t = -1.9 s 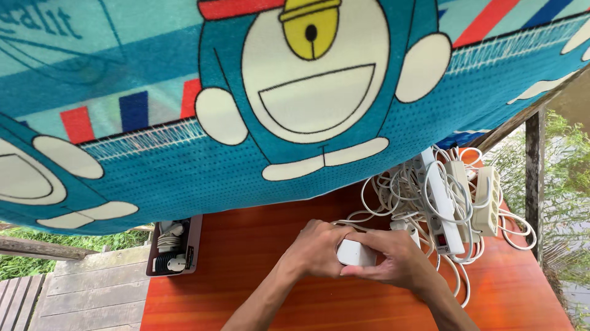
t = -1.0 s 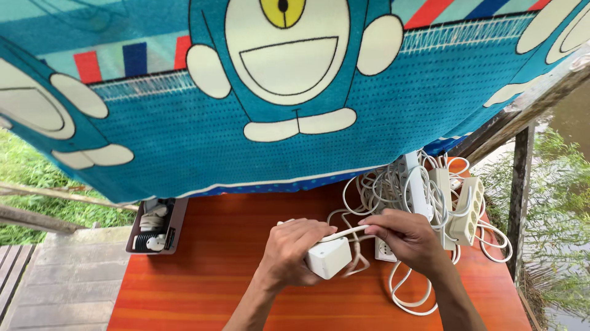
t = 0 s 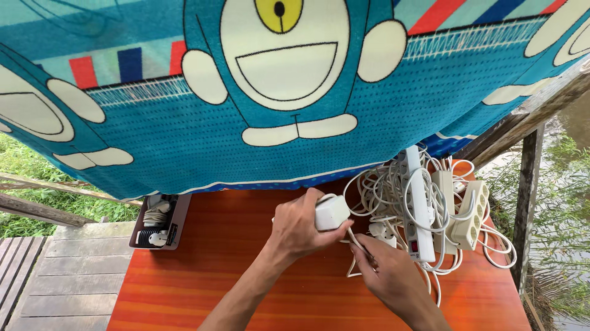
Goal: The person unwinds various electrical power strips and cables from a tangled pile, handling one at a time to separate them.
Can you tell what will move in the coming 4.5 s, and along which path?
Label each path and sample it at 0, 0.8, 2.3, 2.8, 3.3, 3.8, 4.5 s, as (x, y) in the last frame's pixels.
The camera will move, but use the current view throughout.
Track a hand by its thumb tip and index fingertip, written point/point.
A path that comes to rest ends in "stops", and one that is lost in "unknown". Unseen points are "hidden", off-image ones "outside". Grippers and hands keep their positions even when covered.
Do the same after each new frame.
white power strip with cord: (327, 213) (336, 228) (352, 226) (337, 200) (336, 201) (320, 201) (297, 212)
left hand: (350, 222)/(323, 198) (355, 209)/(342, 220) (376, 251)/(354, 205) (361, 210)/(333, 175) (358, 206)/(332, 173) (345, 222)/(310, 180) (309, 237)/(298, 189)
right hand: (354, 252)/(355, 234) (370, 255)/(367, 243) (368, 199)/(372, 202) (356, 199)/(351, 198) (360, 196)/(344, 193) (343, 196)/(334, 193) (321, 197)/(306, 197)

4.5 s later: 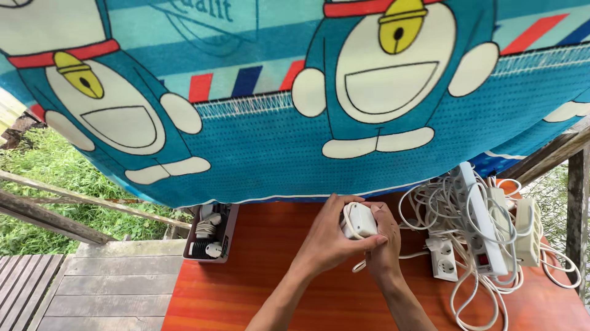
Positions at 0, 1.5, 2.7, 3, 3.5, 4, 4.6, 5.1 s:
white power strip with cord: (359, 222) (370, 254) (338, 232) (342, 231) (350, 243) (345, 245) (350, 243) (358, 244)
left hand: (385, 244)/(359, 200) (368, 253)/(376, 219) (352, 250)/(329, 220) (356, 242)/(333, 216) (367, 260)/(359, 223) (364, 256)/(343, 220) (367, 259)/(353, 221) (374, 272)/(352, 219)
right hand: (379, 208)/(362, 209) (391, 221)/(375, 228) (356, 239)/(349, 224) (365, 229)/(355, 217) (369, 243)/(360, 223) (366, 240)/(357, 230) (368, 240)/(361, 225) (370, 232)/(361, 226)

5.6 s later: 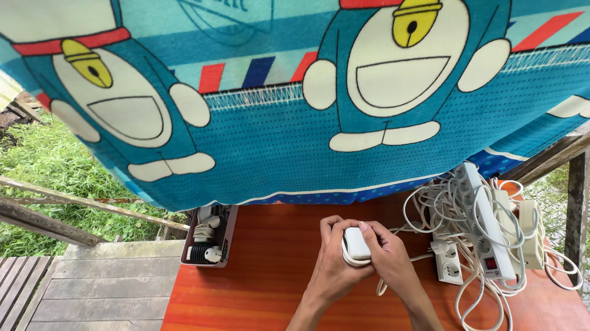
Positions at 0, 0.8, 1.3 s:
left hand: (377, 264)/(358, 224) (365, 262)/(364, 216) (358, 250)/(347, 215)
right hand: (363, 224)/(352, 229) (371, 224)/(361, 223) (354, 228)/(359, 216)

